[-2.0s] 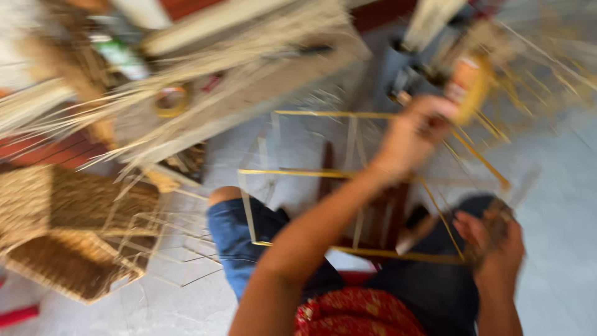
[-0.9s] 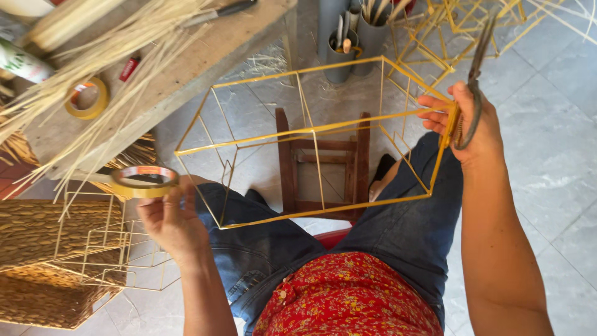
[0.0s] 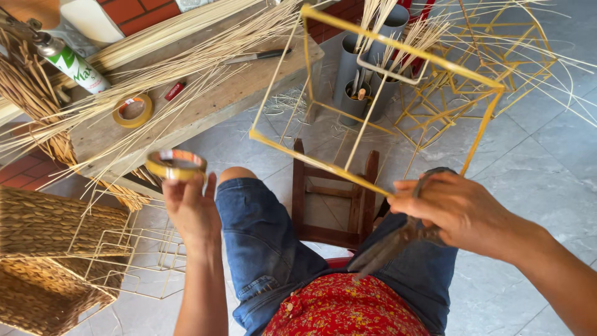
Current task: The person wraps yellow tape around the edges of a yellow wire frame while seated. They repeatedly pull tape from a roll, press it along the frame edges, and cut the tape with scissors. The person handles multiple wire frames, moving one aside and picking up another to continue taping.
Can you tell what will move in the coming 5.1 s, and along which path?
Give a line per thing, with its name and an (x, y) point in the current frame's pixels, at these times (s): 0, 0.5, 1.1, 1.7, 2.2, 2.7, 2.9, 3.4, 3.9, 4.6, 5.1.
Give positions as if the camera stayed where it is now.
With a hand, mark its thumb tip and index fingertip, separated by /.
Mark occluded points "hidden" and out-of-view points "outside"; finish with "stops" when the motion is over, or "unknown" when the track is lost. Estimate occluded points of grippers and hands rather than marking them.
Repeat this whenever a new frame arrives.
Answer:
yellow tape roll: (176, 165) (301, 27) (268, 69) (279, 212) (260, 224) (380, 272) (398, 246) (422, 232) (418, 237) (387, 232) (382, 223)
large metal scissors: (401, 238) (428, 287) (510, 239) (407, 95) (395, 89) (431, 234) (479, 234) (500, 234) (499, 231) (472, 236) (460, 220)
yellow-taped box wire frame: (373, 107) (354, 184) (366, 213) (364, 184) (341, 185) (341, 185) (341, 185) (341, 185) (341, 185) (340, 169) (346, 163)
left hand: (196, 175)/(181, 170) (296, 64)/(290, 44) (282, 115)/(272, 103) (298, 231)/(288, 218) (282, 247)/(270, 233) (348, 313)/(357, 285) (335, 285)/(356, 252) outside (359, 260)/(362, 240) (305, 220)/(302, 215) (308, 209)/(302, 187)
right hand: (416, 216)/(393, 204) (442, 277)/(421, 262) (480, 239)/(488, 220) (427, 89)/(400, 74) (396, 102)/(396, 75) (406, 266)/(396, 211) (436, 255)/(430, 221) (470, 249)/(467, 222) (469, 253)/(464, 222) (431, 256)/(428, 223) (423, 245)/(417, 212)

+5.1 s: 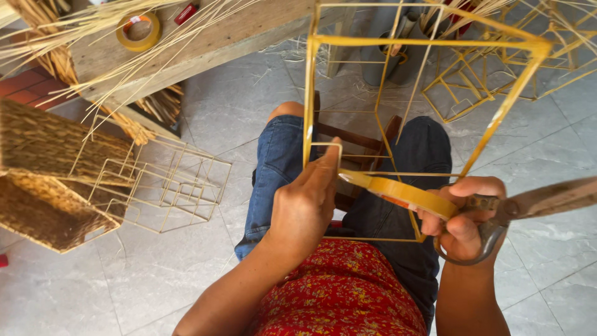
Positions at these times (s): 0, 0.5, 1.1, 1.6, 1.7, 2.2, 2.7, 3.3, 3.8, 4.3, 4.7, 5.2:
yellow tape roll: (412, 198) (512, 216) (478, 180) (466, 180) (467, 179) (472, 191) (496, 212) (503, 204) (507, 205) outside (297, 29) (261, 150)
large metal scissors: (508, 209) outside (548, 195) (543, 190) (543, 190) (552, 202) (560, 223) (440, 266) (440, 250) (441, 239) (502, 212) (491, 170)
yellow-taped box wire frame: (406, 117) (413, 121) (406, 122) (408, 124) (413, 123) (412, 119) (410, 120) (397, 126) (397, 126) (397, 126) (397, 126) (389, 128)
left hand: (333, 169)/(333, 144) (339, 181)/(333, 155) (332, 179)/(322, 173) (373, 188)/(397, 166) (385, 187)/(397, 172) (435, 188)/(425, 179) (472, 202)/(472, 190) (469, 180)/(475, 179) (478, 180)/(479, 180) (558, 166)/(573, 155) (318, 114)/(308, 89) (286, 180)/(279, 169)
right hand: (457, 228)/(456, 193) (541, 245)/(555, 201) (496, 195)/(517, 169) (490, 192)/(506, 168) (489, 192)/(505, 168) (493, 201)/(516, 180) (493, 220)/(529, 200) (412, 285)/(418, 261) (418, 250)/(416, 237) (416, 237)/(417, 233) (467, 206)/(478, 200) (450, 169)/(459, 155)

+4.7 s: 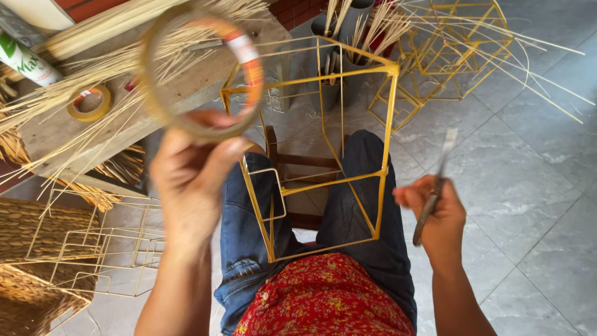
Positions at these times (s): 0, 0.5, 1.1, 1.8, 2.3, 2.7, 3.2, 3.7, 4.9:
yellow tape roll: (201, 73) (212, 183) (210, 152) (226, 225) (341, 216) (320, 201) (352, 196) (441, 173) (415, 168)
large metal scissors: (436, 189) (415, 155) (421, 129) (486, 178) (423, 210) (400, 195) (433, 172) (505, 186) (467, 162)
yellow-taped box wire frame: (315, 145) (314, 138) (304, 106) (289, 87) (289, 87) (288, 91) (304, 89) (314, 92) (314, 90)
left hand: (241, 139)/(226, 120) (243, 206)/(235, 197) (243, 173)/(236, 163) (240, 274)/(235, 252) (256, 213)/(240, 197) (247, 189)/(229, 179) (271, 192)/(262, 179) (262, 191)/(259, 181) (372, 178)/(375, 155)
right hand: (408, 191)/(415, 184) (384, 162)/(388, 148) (388, 148)/(384, 132) (469, 177)/(458, 143) (391, 237)/(375, 193) (366, 220)/(353, 176) (410, 205)/(385, 161) (458, 194)/(478, 157) (425, 175)/(438, 147)

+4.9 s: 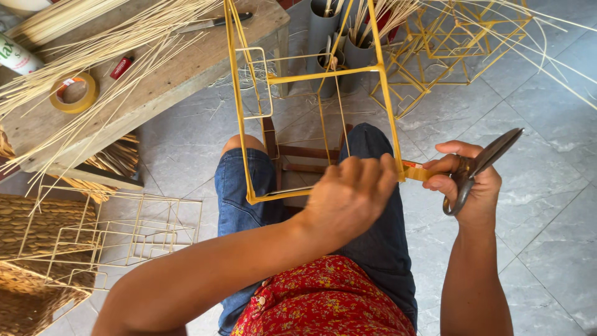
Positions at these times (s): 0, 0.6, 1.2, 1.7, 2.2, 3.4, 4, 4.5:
yellow tape roll: (418, 173) (409, 170) (426, 177) (425, 169) (441, 170) hidden outside (168, 8)
large metal scissors: (474, 168) (475, 166) (481, 172) (499, 213) (404, 249) (421, 175) (437, 228) (479, 191)
yellow-taped box wire frame: (312, 89) (314, 87) (304, 89) (301, 91) (301, 91) (300, 92) (318, 138) (323, 175)
left hand: (372, 185)/(375, 161) (299, 196)/(280, 186) (409, 182)/(406, 169) (403, 188)/(409, 172) (411, 185)/(414, 171) outside outside/(195, 1) (179, 23)/(182, 7)
right hand: (428, 180)/(443, 151) (432, 178)/(442, 148) (432, 181)/(452, 153) (437, 228)/(464, 203) (408, 272)/(378, 235) (384, 173)/(396, 159) (402, 225)/(414, 194) (448, 197)/(445, 171)

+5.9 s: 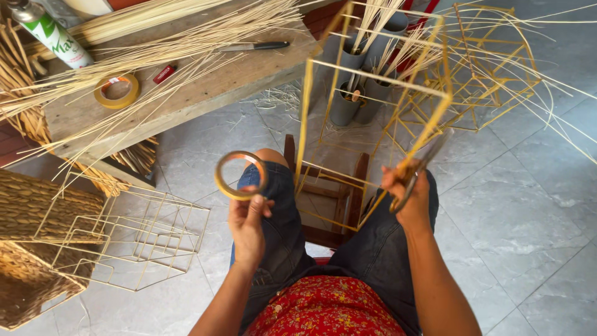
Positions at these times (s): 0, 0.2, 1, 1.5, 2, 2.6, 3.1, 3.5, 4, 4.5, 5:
yellow tape roll: (241, 175) (228, 149) (265, 179) (228, 222) (342, 282) (333, 250) (377, 251) (475, 241) (458, 222) (451, 219) (450, 226)
large metal scissors: (415, 175) (398, 216) (392, 252) (442, 280) (426, 288) (413, 264) (466, 251) (558, 267) (529, 237) (523, 229) (520, 235)
yellow-taped box wire frame: (371, 117) (393, 127) (353, 142) (352, 137) (352, 137) (353, 136) (359, 132) (352, 135) (359, 136) (360, 128) (349, 128)
left hand: (260, 197)/(256, 188) (253, 169)/(247, 160) (283, 201)/(278, 192) (246, 269)/(243, 251) (281, 278)/(288, 256) (284, 227)/(276, 215) (291, 224)/(289, 209) (284, 226)/(279, 213) (299, 228)/(304, 215) (335, 231)/(350, 206) (412, 232)/(405, 228)
right hand: (386, 184)/(400, 170) (375, 212)/(385, 206) (384, 236)/(390, 222) (405, 271)/(418, 248) (387, 308)/(378, 260) (370, 277)/(373, 235) (434, 274)/(422, 223) (501, 268)/(526, 229) (478, 240)/(500, 218) (475, 234)/(489, 211) (474, 240)/(484, 214)

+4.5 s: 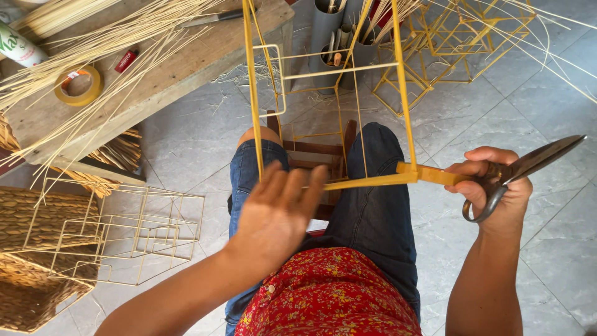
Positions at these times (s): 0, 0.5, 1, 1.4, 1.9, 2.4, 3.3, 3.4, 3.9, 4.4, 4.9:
yellow tape roll: (433, 175) (432, 181) (425, 184) (427, 184) (429, 171) (448, 174) outside outside (199, 64) (237, 120) (234, 162)
large metal scissors: (506, 175) (503, 181) (500, 181) (508, 180) (516, 229) (405, 246) (451, 203) (424, 193) (438, 215) (387, 224) (430, 232)
yellow-taped box wire frame: (328, 89) (320, 91) (320, 92) (314, 90) (314, 90) (314, 90) (319, 94) (318, 93) (320, 109) (339, 135) (333, 128)
left hand: (309, 200)/(320, 171) (391, 191)/(383, 188) (289, 210)/(270, 197) (405, 186)/(409, 169) (408, 192)/(417, 169) (420, 193)/(425, 177) (321, 19)/(314, 8) (272, 26)/(263, 11) (206, 75)/(201, 65) (251, 142)/(247, 129) (260, 208)/(256, 187)
right hand: (458, 186)/(471, 161) (456, 192)/(466, 164) (455, 191)/(465, 163) (460, 192)/(477, 163) (449, 243)/(472, 212) (391, 265)/(382, 242) (411, 189)/(427, 181) (395, 183)/(407, 173) (400, 203)/(412, 178) (372, 216)/(375, 211) (399, 221)/(410, 211)

